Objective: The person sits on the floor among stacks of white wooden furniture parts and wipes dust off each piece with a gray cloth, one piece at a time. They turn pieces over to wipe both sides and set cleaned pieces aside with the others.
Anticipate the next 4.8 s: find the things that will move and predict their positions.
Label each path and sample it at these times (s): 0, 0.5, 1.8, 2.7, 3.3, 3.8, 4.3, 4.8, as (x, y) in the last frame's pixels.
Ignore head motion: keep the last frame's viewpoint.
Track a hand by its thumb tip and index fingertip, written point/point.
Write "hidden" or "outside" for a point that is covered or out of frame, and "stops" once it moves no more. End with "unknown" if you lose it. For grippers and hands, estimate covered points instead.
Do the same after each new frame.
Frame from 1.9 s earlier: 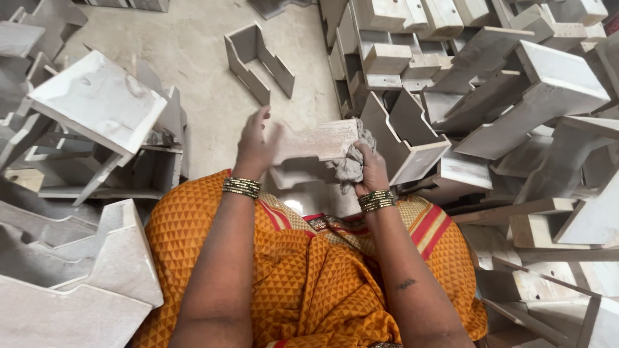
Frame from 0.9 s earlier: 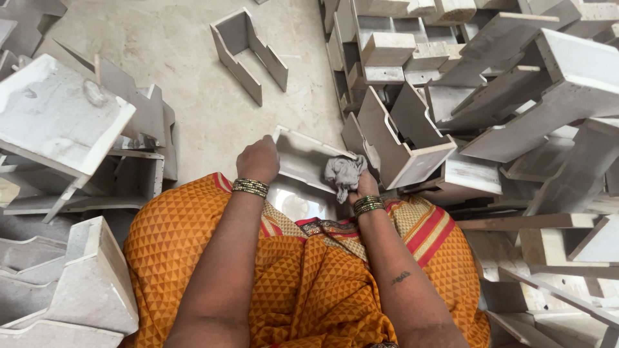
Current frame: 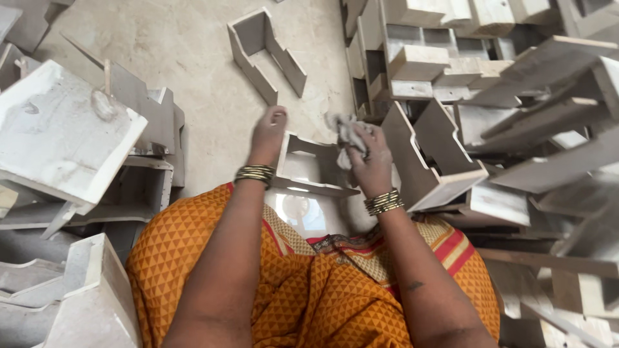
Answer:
gray cloth: (349, 138) (315, 153) (338, 151) (343, 166) (387, 128) (342, 145) (355, 148) hidden
white U-shaped wooden piece: (314, 166) (320, 172) (321, 154) (308, 147) (317, 156) (322, 165) (326, 160) (321, 163)
left hand: (287, 113)/(284, 108) (296, 139)/(301, 140) (300, 137)/(299, 137) (284, 107)/(289, 112) (295, 114)/(295, 128) (311, 121)/(306, 133) (332, 136)/(324, 116) (331, 144)/(327, 121)
right hand: (352, 148)/(356, 125) (316, 174)/(310, 165) (332, 172)/(320, 153) (340, 159)/(339, 143) (372, 140)/(375, 119) (342, 155)/(340, 139) (350, 155)/(355, 144) (322, 174)/(322, 168)

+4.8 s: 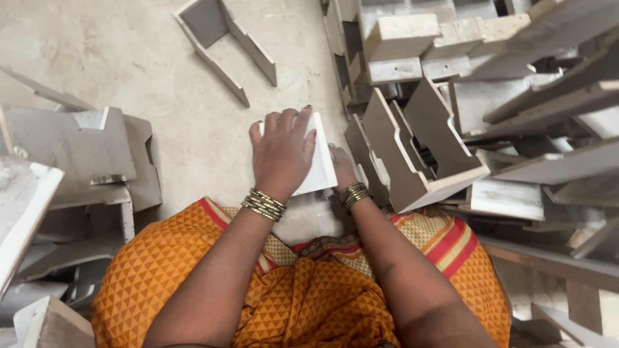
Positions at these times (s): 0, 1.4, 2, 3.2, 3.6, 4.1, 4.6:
gray cloth: hidden (340, 176) (333, 135) (319, 177) (333, 132) (337, 162) (339, 184)
white U-shaped wooden piece: (305, 157) (306, 140) (299, 172) (288, 149) (299, 148) stops
left hand: (313, 134)/(306, 108) (289, 121)/(276, 107) (312, 142)/(305, 115) (278, 112)/(275, 109) (291, 111)/(284, 108) (283, 106)/(279, 110) (286, 108)/(284, 110)
right hand: (316, 158)/(316, 151) (342, 161)/(340, 148) (346, 133)/(347, 117) (309, 155)/(312, 141) (337, 135)/(338, 117) (316, 148)/(317, 143) (332, 163)/(327, 157)

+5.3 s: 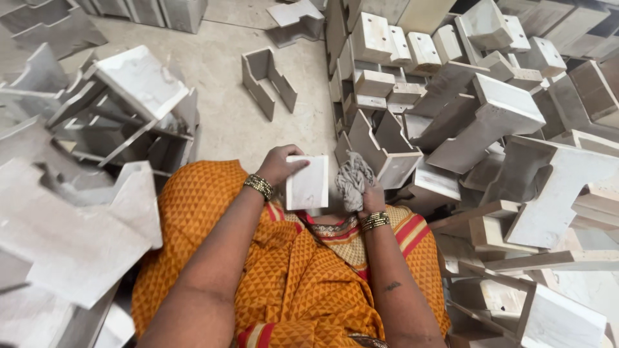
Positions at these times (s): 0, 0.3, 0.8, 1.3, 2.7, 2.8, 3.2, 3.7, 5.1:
white U-shaped wooden piece: (308, 182) (318, 164) (316, 164) (311, 147) (4, 75) (20, 72) (60, 64) (79, 56) (81, 115)
left hand: (310, 161)/(305, 157) (315, 143)/(310, 137) (319, 150)/(313, 145) (290, 134)/(285, 132) outside outside (22, 57)/outside (43, 49)/(4, 13) (64, 94)/(21, 42)

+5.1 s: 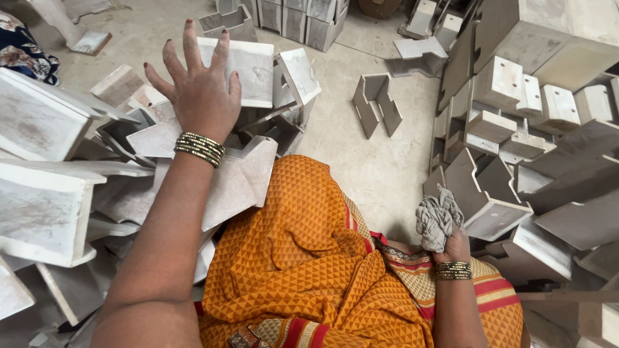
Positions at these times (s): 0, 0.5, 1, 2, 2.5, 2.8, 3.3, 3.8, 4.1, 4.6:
gray cloth: (438, 219) (422, 226) (411, 227) (414, 228) (411, 231) (399, 235) (408, 231) (415, 229) (418, 229) (457, 216)
white U-shaped wooden piece: (376, 104) (376, 104) (376, 104) (394, 172) (394, 189) (387, 188) (395, 167) (405, 180) (405, 190) (406, 191)
left hand: (235, 77)/(226, 36) (377, 132)/(381, 119) (357, 147)/(369, 129) (400, 190)/(403, 183) (373, 175)/(361, 172) (366, 170)/(357, 166) (375, 153)/(367, 148) (395, 202)/(397, 191) (389, 221)/(401, 183) (389, 218)/(390, 160)
right hand: (445, 212)/(441, 202) (434, 220)/(426, 212) (420, 219)/(414, 213) (423, 220)/(419, 215) (417, 223)/(415, 220) (404, 225)/(402, 220) (415, 222)/(413, 217) (423, 219)/(421, 215) (425, 218)/(423, 214) (443, 225)/(455, 214)

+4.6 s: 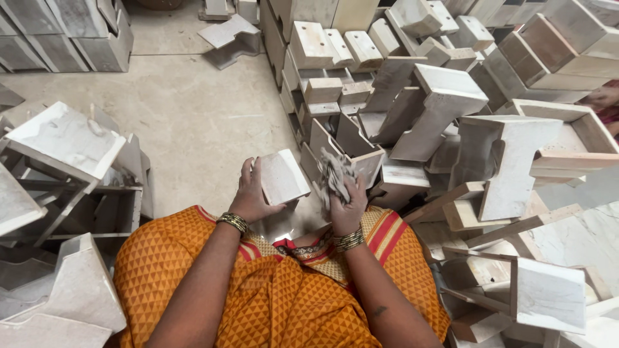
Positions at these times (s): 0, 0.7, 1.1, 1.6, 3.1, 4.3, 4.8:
gray cloth: (335, 176) (287, 155) (317, 182) (311, 210) (297, 183) (308, 176) (279, 177)
white U-shaped wooden piece: (283, 179) (284, 179) (290, 179) (282, 178) (278, 188) (266, 197) (267, 200)
left hand: (285, 208)/(256, 154) (288, 211)/(257, 154) (293, 210)/(260, 152) (287, 214)/(271, 154) (284, 221)/(267, 161) (268, 196)/(230, 161) (272, 209)/(251, 171)
right hand: (329, 190)/(333, 175) (292, 168)/(287, 154) (308, 170)/(310, 172) (302, 192)/(300, 194) (297, 196)/(300, 180) (306, 183)/(314, 167) (284, 197)/(278, 178)

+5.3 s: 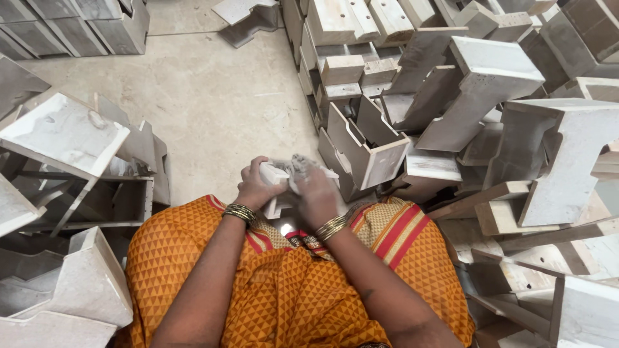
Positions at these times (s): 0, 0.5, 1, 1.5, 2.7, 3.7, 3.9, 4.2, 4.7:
gray cloth: (301, 169) (309, 187) (318, 170) (321, 167) (301, 180) (323, 177) (321, 179) (315, 189) (330, 174)
white U-shaped wooden piece: (288, 186) (285, 188) (284, 183) (282, 172) (278, 171) (291, 172) (284, 174) (293, 172) (292, 168)
left hand: (288, 185)/(265, 156) (280, 178)/(255, 154) (272, 173)/(250, 157) (273, 160)/(239, 149) (267, 163)/(240, 152) (296, 193)/(263, 139) (263, 153)/(222, 154) (291, 177)/(249, 148) (294, 205)/(262, 157)
right hand: (305, 188)/(305, 166) (310, 190)/(311, 178) (321, 184)/(318, 168) (326, 177)/(322, 163) (313, 190)/(310, 174) (328, 180)/(330, 164) (325, 181)/(327, 164) (319, 183)/(322, 166) (330, 177)/(332, 164)

